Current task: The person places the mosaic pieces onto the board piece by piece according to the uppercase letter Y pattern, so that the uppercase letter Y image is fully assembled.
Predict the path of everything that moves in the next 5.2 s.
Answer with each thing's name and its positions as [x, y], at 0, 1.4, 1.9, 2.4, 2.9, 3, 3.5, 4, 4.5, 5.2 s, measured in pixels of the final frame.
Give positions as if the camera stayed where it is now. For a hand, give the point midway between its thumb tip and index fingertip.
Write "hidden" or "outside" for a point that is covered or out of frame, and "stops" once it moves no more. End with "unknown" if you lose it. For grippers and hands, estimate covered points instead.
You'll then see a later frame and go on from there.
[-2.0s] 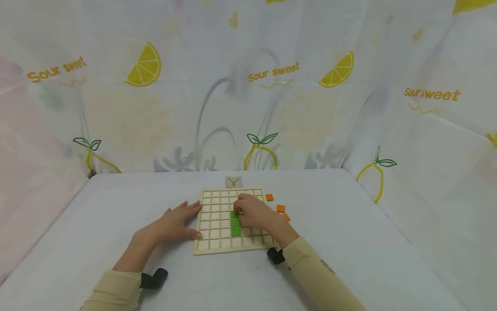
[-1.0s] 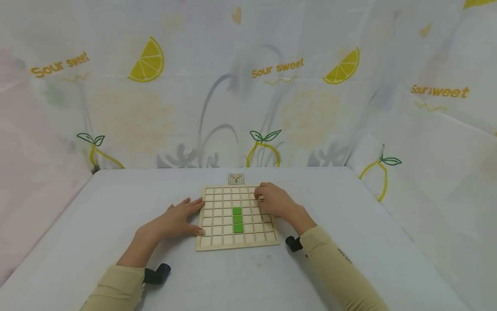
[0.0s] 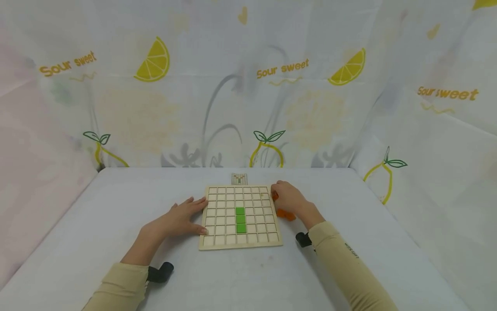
orange square mosaic tile: [275, 196] [268, 195] [260, 195] [251, 195] [245, 196] [243, 196] [238, 195] [233, 195] [226, 194] [221, 194]
right hand: [272, 201] [264, 201] [256, 200] [247, 200] [240, 201] [239, 201] [234, 200] [228, 200] [221, 199] [216, 199]

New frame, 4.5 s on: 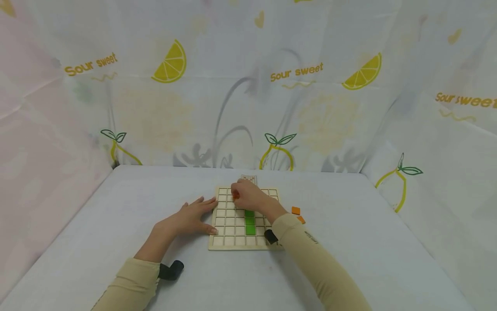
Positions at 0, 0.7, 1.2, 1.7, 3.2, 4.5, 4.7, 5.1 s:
right hand: [231, 200] [226, 199] [226, 200] [227, 201] [247, 200] [268, 203] [269, 203] [274, 203]

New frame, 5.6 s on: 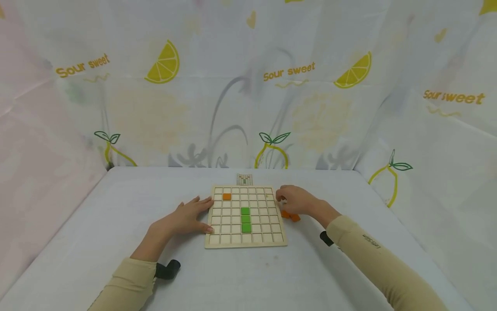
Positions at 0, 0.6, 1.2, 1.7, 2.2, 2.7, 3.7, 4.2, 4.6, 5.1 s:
orange square mosaic tile: [291, 207] [291, 207] [291, 207] [294, 206] [292, 204] [289, 203] [274, 202] [267, 202] [261, 201] [252, 200]
right hand: [278, 204] [282, 209] [287, 209] [289, 210] [289, 210] [284, 209] [270, 207] [262, 206] [256, 206] [246, 204]

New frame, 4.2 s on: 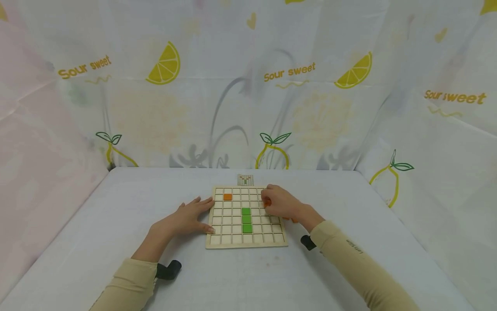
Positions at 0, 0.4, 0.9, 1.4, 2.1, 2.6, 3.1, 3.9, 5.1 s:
orange square mosaic tile: [268, 202] [261, 201] [253, 201] [244, 200] [238, 202] stops
right hand: [263, 207] [257, 206] [247, 205] [237, 204] [232, 206] [232, 207] [234, 206] [244, 205] [261, 204]

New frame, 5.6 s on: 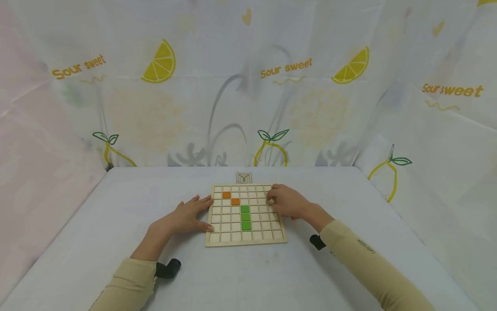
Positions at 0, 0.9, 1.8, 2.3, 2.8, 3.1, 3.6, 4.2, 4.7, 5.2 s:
orange square mosaic tile: hidden hidden [284, 212] [285, 211] [284, 207] [281, 204] [273, 200] [264, 200] [256, 201] [254, 201]
right hand: [265, 204] [276, 210] [281, 214] [282, 215] [282, 210] [277, 207] [271, 203] [261, 202] [254, 203] [252, 203]

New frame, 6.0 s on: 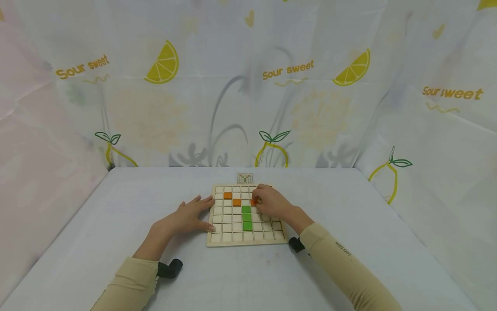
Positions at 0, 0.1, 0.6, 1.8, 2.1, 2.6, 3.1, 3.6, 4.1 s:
right hand: [251, 204] [251, 204] [251, 204] [264, 208] [271, 208] [278, 211] [283, 215] [286, 217] [291, 216]

